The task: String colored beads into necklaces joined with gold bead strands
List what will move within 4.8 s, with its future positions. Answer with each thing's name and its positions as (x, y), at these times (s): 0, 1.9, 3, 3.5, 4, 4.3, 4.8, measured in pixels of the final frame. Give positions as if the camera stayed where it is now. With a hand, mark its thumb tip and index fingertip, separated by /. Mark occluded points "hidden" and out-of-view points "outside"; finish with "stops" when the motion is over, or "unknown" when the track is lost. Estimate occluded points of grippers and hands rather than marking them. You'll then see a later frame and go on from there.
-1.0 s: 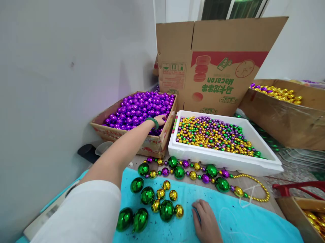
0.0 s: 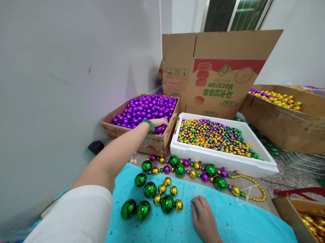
handful of large purple beads: hidden (149, 122) (174, 138) (185, 194) (182, 199) (175, 198) (175, 194)
left hand: (169, 126)/(170, 123) (141, 109)/(142, 109) unknown
right hand: (193, 205)/(191, 203) (148, 130)/(148, 122) (170, 129)/(166, 129) (182, 196)/(184, 197) (183, 192)/(183, 185) (180, 186)/(176, 182) (186, 182)/(181, 180)

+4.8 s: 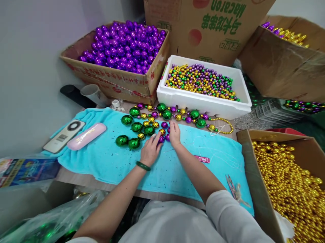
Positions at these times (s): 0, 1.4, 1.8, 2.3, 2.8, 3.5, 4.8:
handful of small gold beads: hidden hidden hidden (191, 87) (193, 85) (200, 89) (203, 84)
left hand: (162, 144)/(161, 133) (151, 164)/(155, 154) stops
right hand: (172, 123)/(168, 123) (189, 82)/(189, 84) (179, 85)/(183, 87) (184, 79)/(183, 84) (191, 79)/(189, 81) (192, 94)/(193, 93) (209, 78)/(202, 77)

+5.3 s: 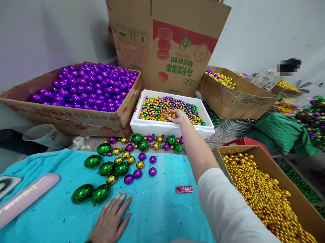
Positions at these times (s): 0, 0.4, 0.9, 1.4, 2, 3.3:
handful of small gold beads: (171, 115) (172, 115) (172, 124) (155, 163) (160, 166) (160, 166)
right hand: (171, 111)/(170, 109) (173, 108)/(171, 109) (164, 121)/(163, 120) (152, 165)/(153, 159) (165, 158)/(164, 157) (155, 161)/(153, 156)

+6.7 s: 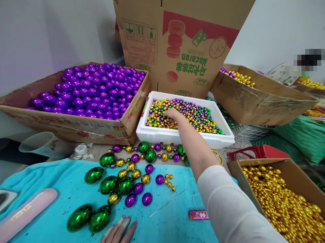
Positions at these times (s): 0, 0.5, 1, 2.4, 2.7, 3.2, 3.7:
handful of small green beads: hidden hidden (174, 112) (182, 176) (182, 176) (176, 171) (175, 173)
right hand: (162, 116)/(164, 115) (159, 117)/(160, 113) (172, 106)/(171, 110) (186, 173)/(179, 163) (185, 170)/(180, 165) (175, 172)/(174, 166) (172, 175)/(173, 167)

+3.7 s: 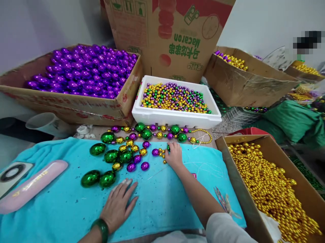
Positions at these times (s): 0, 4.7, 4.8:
right hand: (166, 149)/(166, 143) (186, 91)/(181, 92) (184, 96)/(177, 97)

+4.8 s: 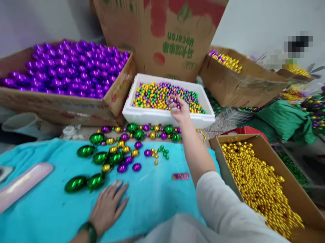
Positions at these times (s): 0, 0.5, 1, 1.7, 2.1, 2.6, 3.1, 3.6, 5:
handful of small purple beads: (175, 103) (150, 164) (145, 166) (149, 165) stops
left hand: (125, 201)/(127, 187) (126, 201)/(128, 186) (126, 200)/(127, 186) (127, 200)/(127, 185) (127, 200)/(127, 185) outside/(136, 239) outside/(139, 232) outside/(140, 235) (139, 173)/(143, 163)
right hand: (176, 97)/(170, 98) (148, 166)/(147, 163) (151, 168)/(145, 161) (173, 167)/(170, 158) (227, 159)/(223, 156) (202, 213)/(198, 209) (199, 213)/(197, 208) stops

